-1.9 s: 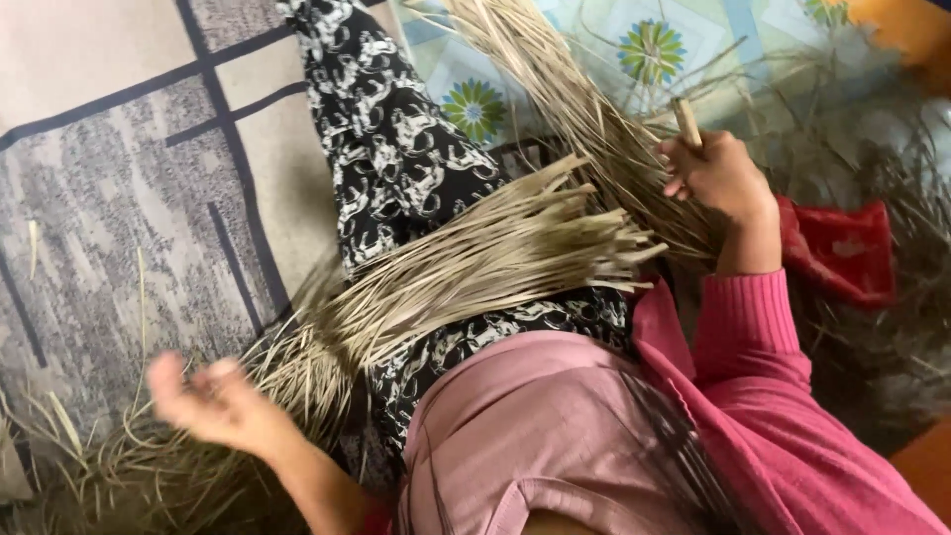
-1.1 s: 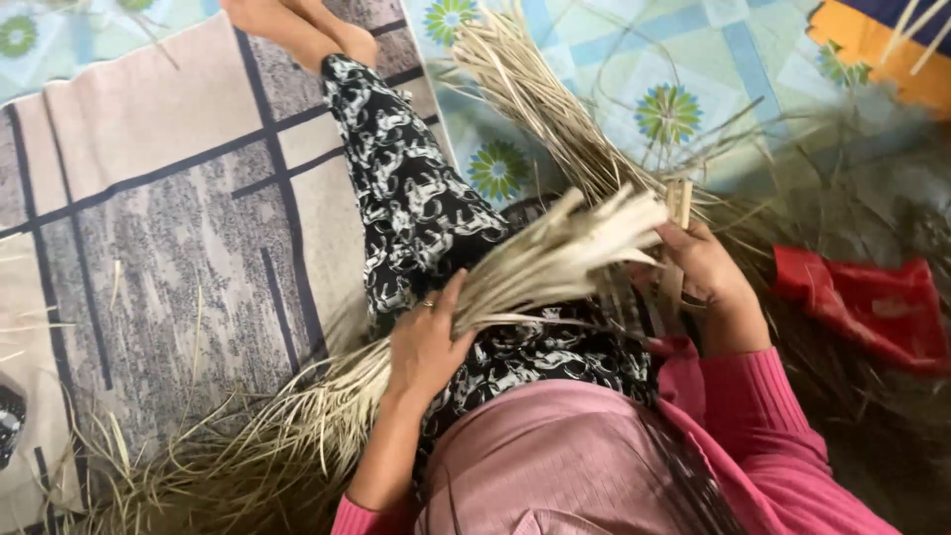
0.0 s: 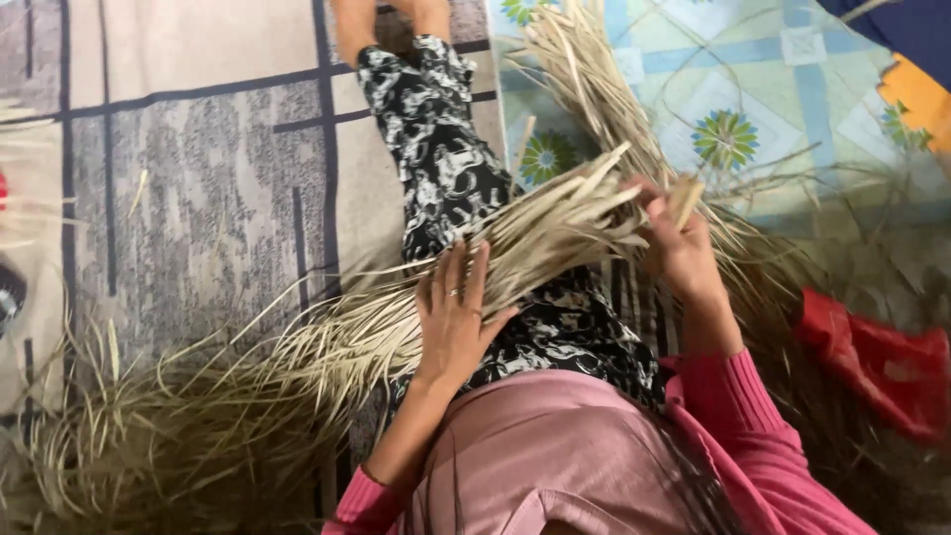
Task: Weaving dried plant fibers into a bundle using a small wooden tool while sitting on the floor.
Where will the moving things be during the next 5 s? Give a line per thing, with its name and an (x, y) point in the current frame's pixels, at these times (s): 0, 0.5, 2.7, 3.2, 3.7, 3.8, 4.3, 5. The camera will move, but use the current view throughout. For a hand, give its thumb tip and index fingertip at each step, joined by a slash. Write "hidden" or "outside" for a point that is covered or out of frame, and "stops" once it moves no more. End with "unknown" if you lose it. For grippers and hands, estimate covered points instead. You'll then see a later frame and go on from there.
small flat wooden tool: (670, 226) (735, 274) (613, 229) (626, 232) (651, 226) (671, 217) (706, 238) (774, 209)
large bundle of long dried fibers: (438, 290) (350, 345) (397, 321) (410, 307) (412, 308) (427, 305) (458, 315) (461, 292)
left hand: (518, 305)/(484, 241) (485, 303)/(487, 286) (378, 354)/(358, 317) (544, 304)/(545, 257) (534, 252)/(513, 214) (553, 285)/(527, 239) (556, 308)/(535, 245) (538, 285)/(538, 223)
right hand: (664, 200)/(643, 183) (698, 267)/(691, 238) (565, 235)/(575, 206) (595, 233)/(596, 225) (624, 210)/(644, 183) (650, 205)/(663, 188) (691, 212)/(680, 206) (751, 190)/(743, 174)

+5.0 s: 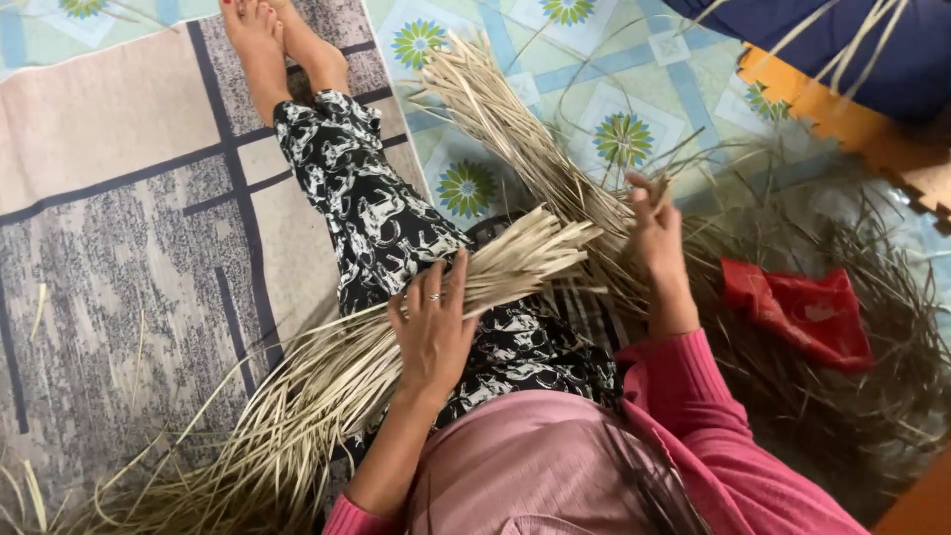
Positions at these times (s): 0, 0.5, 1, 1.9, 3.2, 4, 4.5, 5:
small flat wooden tool: (654, 205) (627, 251) (631, 249) (617, 266) (533, 352) (586, 119) (516, 116) (451, 112)
large bundle of long dried fibers: (401, 330) (412, 325) (418, 328) (401, 325) (405, 374) (410, 345) (404, 326) (381, 325)
left hand: (473, 308)/(462, 251) (450, 291)/(446, 268) (471, 316)/(506, 278) (476, 304)/(459, 251) (287, 429)/(289, 390) (507, 322)/(494, 245) (510, 292)/(514, 241) (371, 148)/(373, 125)
right hand: (632, 192)/(624, 181) (615, 223)/(600, 231) (610, 230)/(608, 233) (605, 230)/(594, 238) (524, 276)/(511, 288) (554, 101)/(548, 104) (489, 125)/(496, 132) (428, 117)/(435, 127)

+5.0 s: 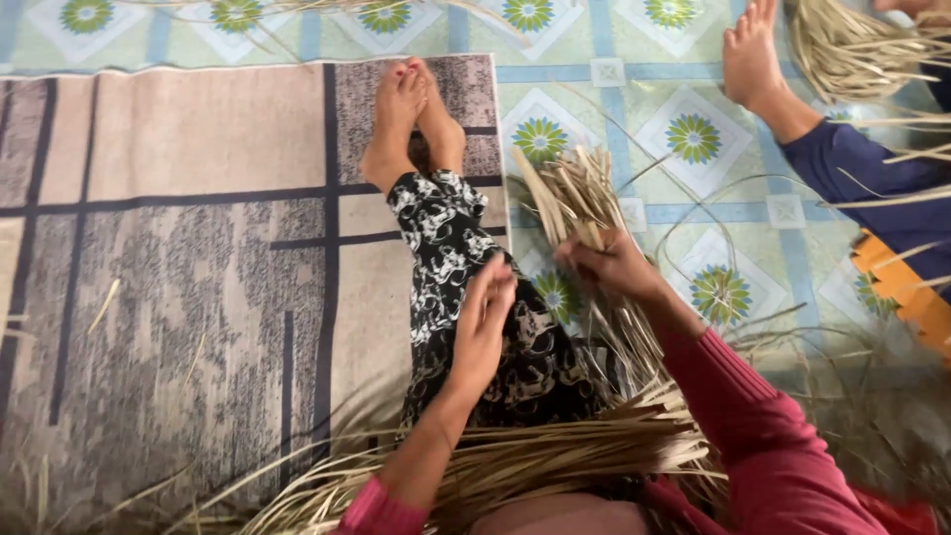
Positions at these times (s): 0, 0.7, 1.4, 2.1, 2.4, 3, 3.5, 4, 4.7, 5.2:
small flat wooden tool: (593, 256) (493, 311) (630, 175) (584, 312) (528, 299) (529, 259) (467, 359) (508, 318) (486, 320) (515, 293)
small bunch of dried fiber strips: (547, 208) (521, 274) (515, 308) (526, 356) (514, 344) (520, 327) (508, 327) (519, 335) (515, 305) (523, 325)
left hand: (515, 292)/(517, 260) (511, 321)/(518, 327) (489, 347)/(510, 353) (502, 363)/(507, 378) (543, 361)/(517, 332) (521, 343)/(529, 357) (510, 359)/(529, 375) (518, 357)/(527, 356) (508, 345)/(526, 363) (518, 348)/(527, 334)
right hand: (566, 252)/(570, 264) (476, 314)/(492, 292) (597, 145)/(612, 166) (541, 313)/(540, 304) (491, 292)/(529, 298) (503, 262)/(547, 284) (451, 351)/(489, 347) (487, 315)/(519, 324) (473, 307)/(487, 306) (495, 289)/(522, 298)

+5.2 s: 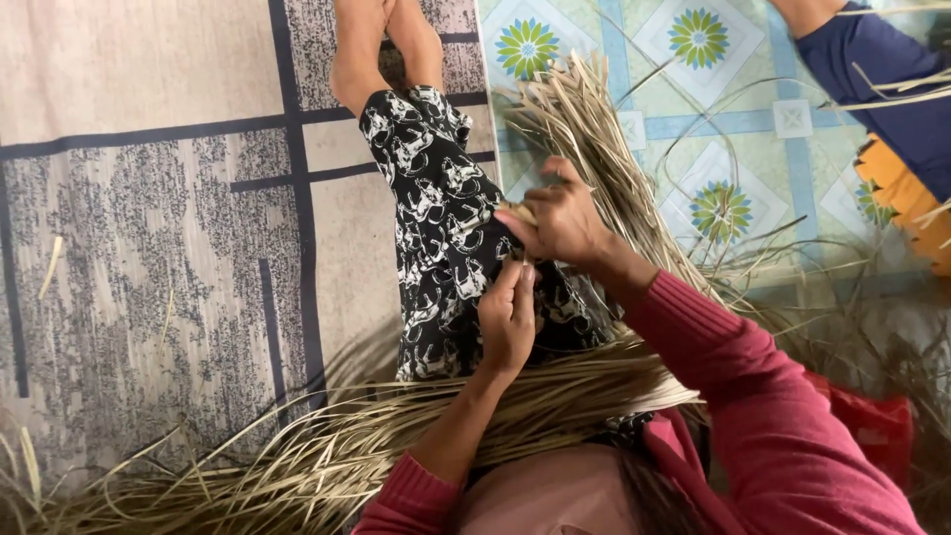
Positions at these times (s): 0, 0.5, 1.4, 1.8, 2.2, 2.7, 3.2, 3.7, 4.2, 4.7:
small flat wooden tool: (519, 214) (612, 155) (682, 127) (532, 263) (533, 238) (676, 181) (593, 329) (582, 221) (525, 256) (499, 246)
small bunch of dried fiber strips: (529, 250) (527, 229) (535, 252) (548, 238) (547, 248) (539, 248) (480, 239) (516, 267) (527, 258) (527, 250)
left hand: (526, 275)/(534, 259) (518, 257)/(536, 273) (527, 292)/(544, 311) (539, 281)/(554, 278) (545, 285)/(552, 273) (533, 290)/(553, 283) (520, 270)/(514, 243) (468, 288)/(446, 250) (509, 296)/(502, 290) (517, 285)/(521, 273)
right hand: (495, 211)/(526, 219) (590, 145)/(587, 159) (657, 76)/(668, 120) (523, 262)/(542, 255) (514, 226)/(554, 252) (682, 128)/(666, 147) (572, 254)/(558, 304) (568, 233)/(610, 259) (505, 248)/(536, 262) (488, 232)/(521, 247)

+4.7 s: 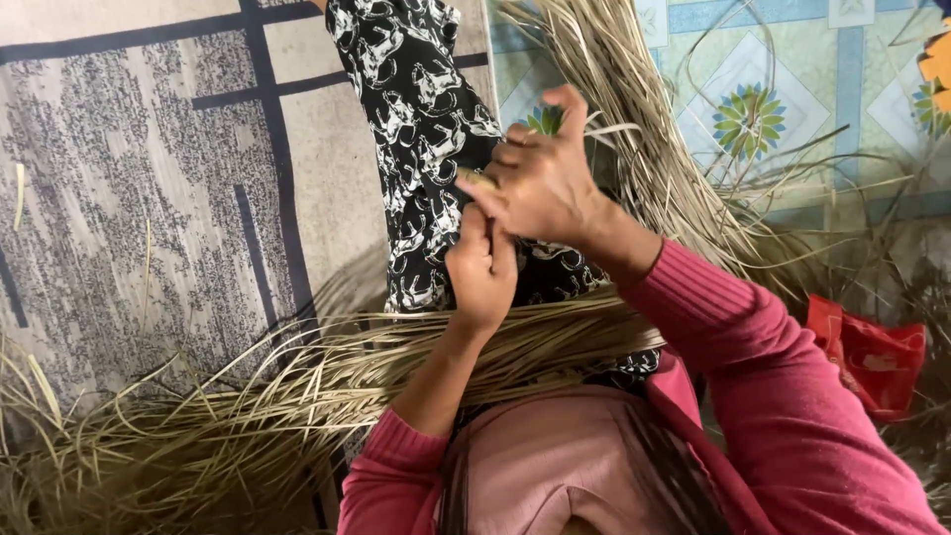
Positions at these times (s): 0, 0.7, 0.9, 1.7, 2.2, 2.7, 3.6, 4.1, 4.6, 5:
small flat wooden tool: (478, 181) (504, 160) (494, 196) (580, 86) (526, 156) (786, 144) (589, 214) (631, 242) (522, 236) (499, 227)
small bunch of dried fiber strips: (513, 186) (516, 199) (522, 174) (495, 186) (515, 211) (456, 188) (440, 102) (517, 155) (569, 147) (563, 153)
left hand: (500, 225)/(504, 212) (505, 219)/(512, 222) (516, 233)/(526, 234) (477, 225)/(484, 229) (496, 237)/(506, 248) (77, 263)/(83, 279) (422, 172)/(427, 161) (499, 231)/(507, 235) (526, 259)/(515, 259) (522, 258)/(524, 259)
right hand: (465, 165)/(506, 181) (477, 156)/(504, 151) (474, 188)/(531, 209) (537, 76)/(545, 90) (504, 148)/(525, 168) (769, 108)/(769, 114) (594, 127)/(574, 147) (611, 205)/(572, 246) (503, 243)/(539, 243) (479, 220)/(522, 221)

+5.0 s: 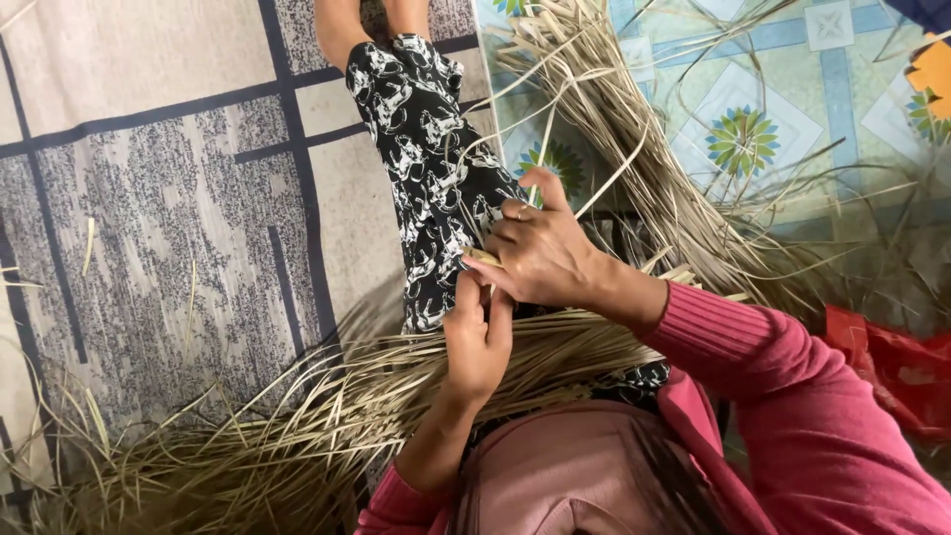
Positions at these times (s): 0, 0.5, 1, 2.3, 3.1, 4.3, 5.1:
small flat wooden tool: (484, 260) (592, 94) (490, 264) (488, 278) (564, 111) (607, 106) (531, 321)
small bunch of dried fiber strips: (532, 193) (547, 228) (500, 218) (541, 211) (546, 228) (559, 228) (571, 216)
left hand: (503, 285)/(505, 286) (505, 315)/(506, 327) (484, 294)/(504, 307) (502, 307)/(519, 310) (520, 323)/(533, 323) (510, 330)/(519, 334) (496, 325)/(508, 319)
right hand: (464, 255)/(506, 253) (574, 83)/(620, 126) (471, 269)/(484, 264) (473, 284)/(506, 277) (540, 103)/(583, 142) (578, 102)/(613, 138) (494, 306)/(520, 299)

